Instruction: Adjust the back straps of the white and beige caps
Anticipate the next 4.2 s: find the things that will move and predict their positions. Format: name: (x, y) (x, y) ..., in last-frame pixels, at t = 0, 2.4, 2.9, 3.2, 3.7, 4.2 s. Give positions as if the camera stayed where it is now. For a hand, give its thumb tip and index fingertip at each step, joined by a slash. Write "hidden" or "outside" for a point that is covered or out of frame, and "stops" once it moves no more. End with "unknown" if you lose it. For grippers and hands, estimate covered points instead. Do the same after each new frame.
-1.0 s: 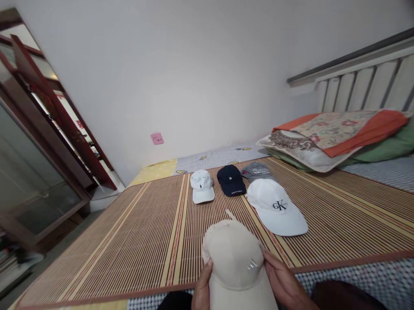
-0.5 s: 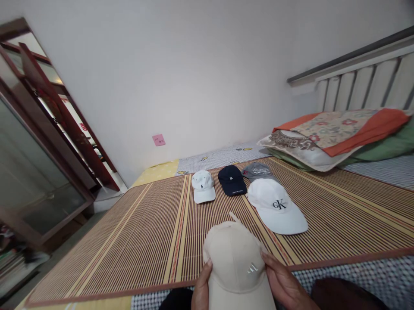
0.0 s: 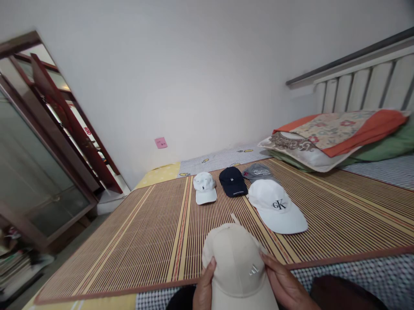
beige baseball cap: (235, 265) (221, 214) (215, 211) (218, 214) (221, 219) (222, 225)
right hand: (261, 253)/(254, 249) (233, 185)/(228, 189) (230, 188)/(226, 189) (234, 188)/(234, 188) (237, 191)/(234, 192) (234, 204)/(227, 200)

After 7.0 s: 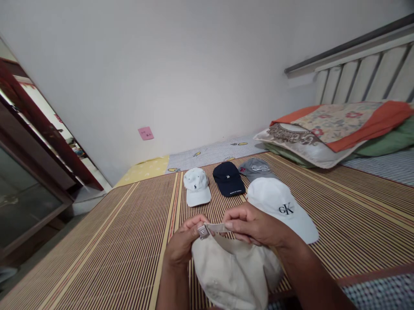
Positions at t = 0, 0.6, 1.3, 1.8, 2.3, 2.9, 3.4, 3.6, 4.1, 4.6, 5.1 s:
beige baseball cap: (234, 270) (235, 270) (237, 273) (239, 275) (240, 273) (240, 266) (239, 265) (236, 260) (236, 258) (238, 256) (238, 254)
left hand: (205, 225)/(208, 230) (205, 224)/(209, 230) (207, 225)/(207, 236) (216, 224)/(213, 236) (221, 220)/(216, 224) (222, 233)/(213, 222) (215, 220)/(211, 230) (209, 217)/(205, 225) (211, 220)/(208, 225) (221, 230)/(212, 217) (224, 224)/(214, 217)
right hand: (222, 224)/(228, 234) (224, 221)/(233, 233) (224, 230)/(235, 238) (219, 232)/(232, 238) (221, 223)/(225, 221) (223, 215)/(227, 215) (223, 215)/(224, 213) (233, 218)/(227, 212) (230, 215)/(226, 212) (230, 216)/(228, 214) (229, 214)/(230, 213)

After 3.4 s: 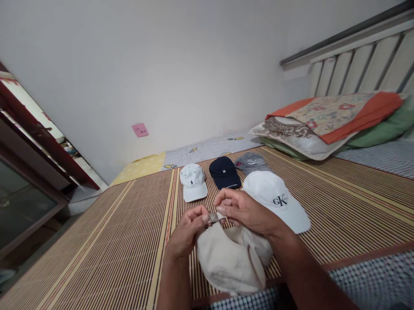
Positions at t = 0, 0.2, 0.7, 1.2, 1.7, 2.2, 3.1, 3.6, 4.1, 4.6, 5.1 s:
beige baseball cap: (232, 257) (230, 252) (230, 250) (231, 248) (232, 247) (230, 244) (228, 243) (227, 245) (229, 246) (226, 242) (227, 242)
left hand: (209, 215)/(205, 224) (203, 211)/(200, 220) (205, 214)/(202, 220) (215, 224)/(206, 211) (217, 218)/(208, 211) (216, 214)/(209, 210) (217, 216)/(209, 208) (207, 210)/(211, 217) (208, 215)/(210, 224) (203, 209)/(204, 219) (205, 210)/(207, 218)
right hand: (216, 209)/(218, 207) (226, 212)/(221, 206) (224, 209)/(220, 206) (224, 209)/(222, 208) (223, 208)/(224, 206) (221, 211)/(222, 208) (217, 209)/(220, 207) (217, 210)/(220, 207) (217, 212)/(220, 208) (224, 206)/(221, 211) (233, 203)/(226, 203)

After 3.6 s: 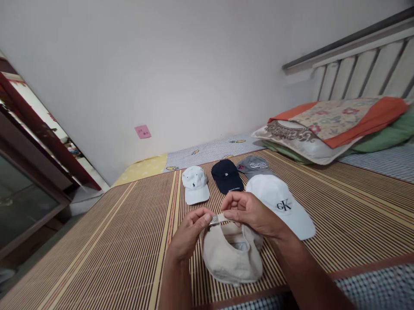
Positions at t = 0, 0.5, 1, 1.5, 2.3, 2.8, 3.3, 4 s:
beige baseball cap: (232, 251) (234, 252) (231, 248) (231, 247) (233, 245) (228, 251) (228, 252) (223, 251)
left hand: (212, 214)/(215, 221) (213, 219)/(214, 228) (207, 213)/(208, 223) (209, 214)/(211, 222) (211, 215)/(212, 220) (207, 221)/(211, 225) (205, 225)/(211, 237) (194, 218)/(199, 218)
right hand: (222, 215)/(224, 211) (222, 217)/(224, 212) (229, 210)/(225, 216) (238, 208)/(230, 207) (238, 204)/(232, 203) (239, 216)/(231, 217) (245, 213)/(241, 217) (247, 222)/(243, 221)

